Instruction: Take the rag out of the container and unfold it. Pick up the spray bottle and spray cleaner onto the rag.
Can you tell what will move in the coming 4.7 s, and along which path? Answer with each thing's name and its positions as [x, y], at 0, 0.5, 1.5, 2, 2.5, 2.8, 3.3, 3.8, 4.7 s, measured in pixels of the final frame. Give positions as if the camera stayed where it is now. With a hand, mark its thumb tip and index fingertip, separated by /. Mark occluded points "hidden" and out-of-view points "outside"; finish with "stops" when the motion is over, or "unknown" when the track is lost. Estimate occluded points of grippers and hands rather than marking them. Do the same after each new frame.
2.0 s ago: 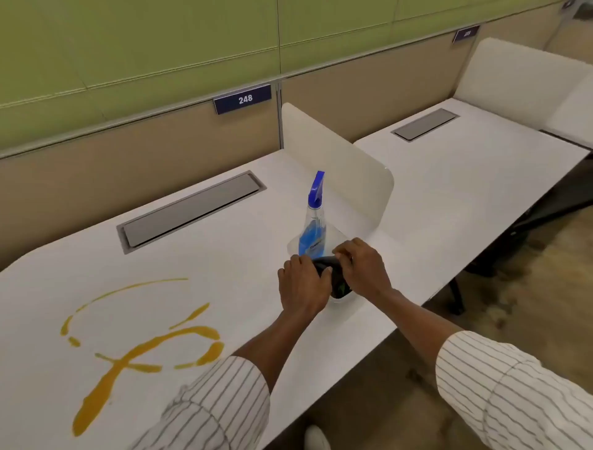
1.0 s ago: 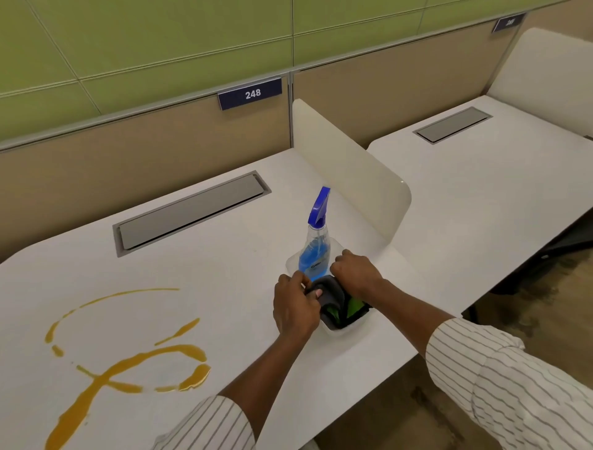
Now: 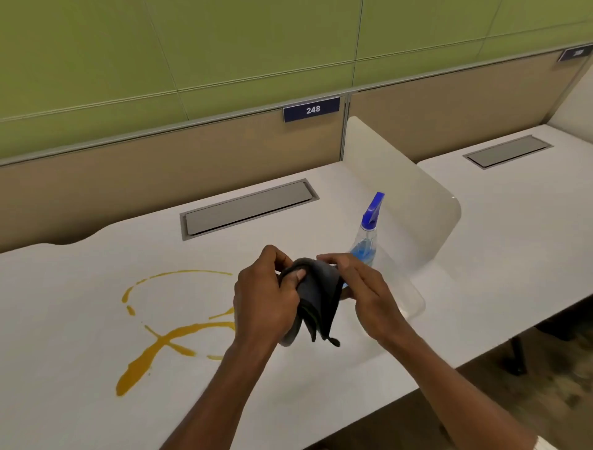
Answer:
dark gray rag: [313, 295] [246, 329] [231, 347] [245, 358] [251, 346] [240, 343] [212, 323] [177, 325] [183, 330]
blue spray bottle: [366, 239] [366, 239] [366, 239] [366, 239] [366, 239] [361, 243] [346, 262] [286, 362] [284, 347]
left hand: [297, 265]/[289, 268] [237, 284]/[227, 284] [150, 275]/[218, 291] [176, 274]/[209, 334] [182, 267]/[212, 321] [172, 269]/[200, 321] [137, 263]/[166, 302] [94, 268]/[127, 306] [96, 281]/[128, 310]
right hand: [338, 261]/[321, 260] [245, 340]/[264, 262] [224, 279]/[226, 277] [276, 282]/[283, 281] [345, 226]/[381, 211] [348, 219]/[368, 210] [320, 225]/[324, 215] [217, 346]/[242, 340] [219, 322]/[237, 317]

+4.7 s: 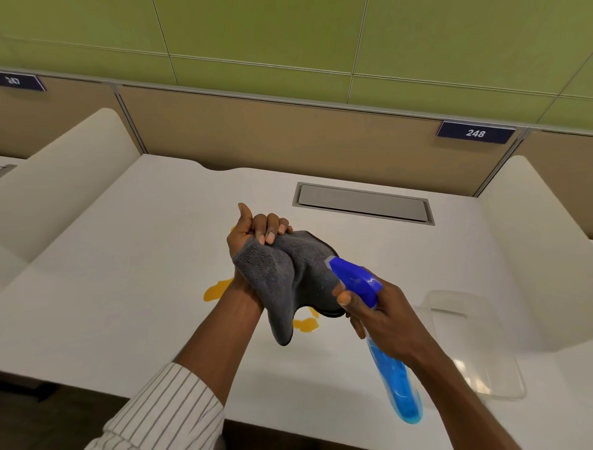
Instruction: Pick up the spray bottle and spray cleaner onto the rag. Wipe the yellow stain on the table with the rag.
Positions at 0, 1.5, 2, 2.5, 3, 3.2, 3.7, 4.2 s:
dark gray rag: [291, 278] [287, 326] [287, 323] [278, 333] [245, 353] [244, 343] [315, 311] [305, 323]
blue spray bottle: [381, 343] [405, 259] stops
left hand: [247, 207]/[264, 240] [254, 247]/[263, 290] [254, 246]/[263, 288] [259, 251]/[261, 292] [237, 263]/[225, 307] [226, 267]/[224, 299] [183, 306]/[173, 305] [182, 315]/[177, 300]
right hand: [349, 289]/[345, 293] [404, 235]/[410, 222] [395, 237]/[410, 233] [313, 303]/[306, 306] [272, 328]/[274, 326] [272, 321]/[276, 319] [312, 324]/[326, 323] [277, 326]/[300, 306]

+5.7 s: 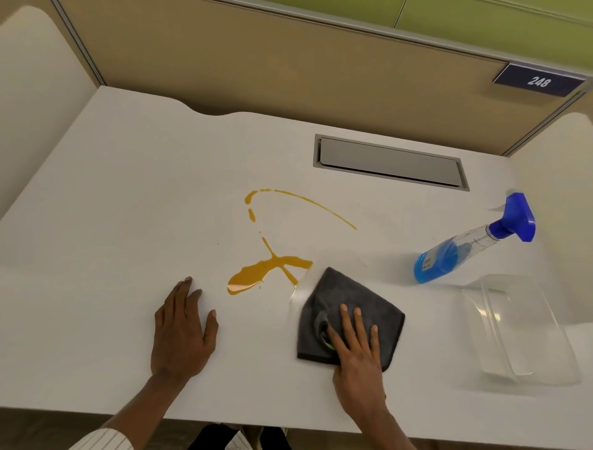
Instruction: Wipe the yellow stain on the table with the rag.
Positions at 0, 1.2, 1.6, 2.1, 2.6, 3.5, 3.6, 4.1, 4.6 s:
dark gray rag: [349, 319] [339, 310] [328, 274] [328, 262] [346, 255] [310, 299] [324, 301] [330, 223] [337, 214]
right hand: [346, 362]/[330, 319] [339, 352]/[319, 309] [319, 311]/[307, 272] [320, 296]/[306, 260] [337, 289]/[325, 255] [310, 338]/[290, 297] [325, 343]/[305, 301] [320, 251]/[310, 223] [327, 235]/[319, 207]

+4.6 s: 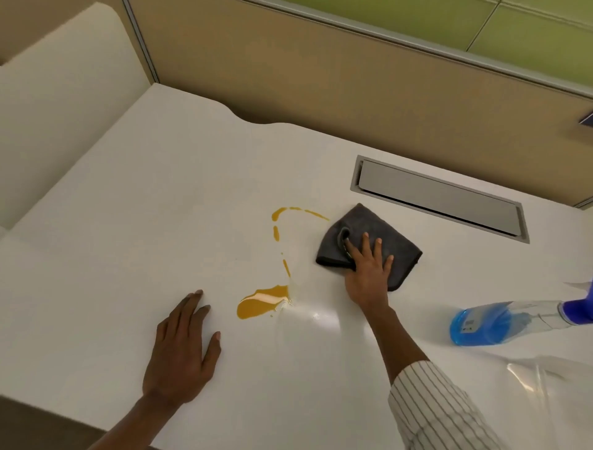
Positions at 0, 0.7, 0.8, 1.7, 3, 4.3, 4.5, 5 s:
dark gray rag: [368, 247] [322, 208] [306, 206] [261, 256] [270, 302] [230, 361] [274, 349] [210, 329]
left hand: [215, 335]/[208, 312] [215, 334]/[207, 311] [214, 335]/[207, 311] [215, 333]/[207, 309] [168, 365]/[141, 322] [134, 367]/[137, 324] [132, 368]/[111, 322] [113, 361]/[107, 321]
right hand: [354, 269]/[349, 236] [316, 230]/[305, 207] [299, 230]/[287, 208] [265, 289]/[241, 261] [256, 345]/[244, 302] [230, 413]/[200, 363] [273, 400]/[246, 351] [207, 377]/[180, 334]

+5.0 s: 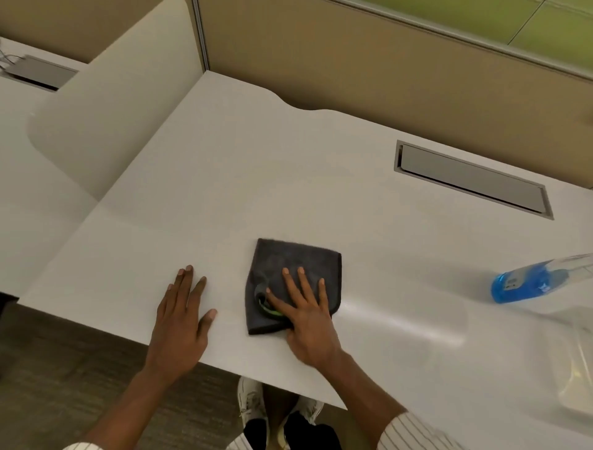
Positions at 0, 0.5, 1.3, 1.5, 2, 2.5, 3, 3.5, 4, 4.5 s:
dark gray rag: [293, 284] [290, 302] [304, 296] [303, 292] [288, 260] [255, 304] [245, 199] [242, 252] [269, 166] [387, 217]
left hand: [214, 309]/[202, 277] [204, 308]/[200, 278] [204, 308]/[199, 278] [204, 307]/[199, 278] [204, 306]/[198, 277] [176, 301]/[167, 286] stops
right hand: [292, 324]/[269, 287] [283, 349]/[265, 303] [332, 299]/[344, 295] [308, 311]/[340, 278] [251, 282]/[270, 247] [220, 344]/[229, 300] [219, 224]/[228, 195] [215, 283]/[223, 247] [243, 183]/[254, 163] [349, 211]/[373, 204]

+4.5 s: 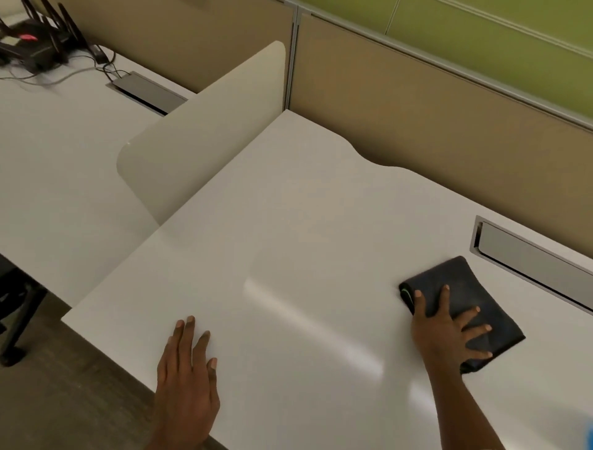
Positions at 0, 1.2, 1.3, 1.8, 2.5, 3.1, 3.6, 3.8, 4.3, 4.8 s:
dark gray rag: [461, 313] outside outside [505, 425] [426, 256] [356, 297] [521, 425] outside [343, 424] outside
left hand: [212, 359]/[206, 336] [259, 387]/[246, 354] [270, 394]/[257, 358] [276, 392]/[254, 357] [292, 365]/[253, 372] unknown
right hand: [416, 294]/[444, 290] outside outside [453, 416]/[485, 393] [389, 261]/[410, 240] [325, 327]/[341, 286] [465, 415]/[503, 397] outside/[493, 449] outside/[327, 404] outside

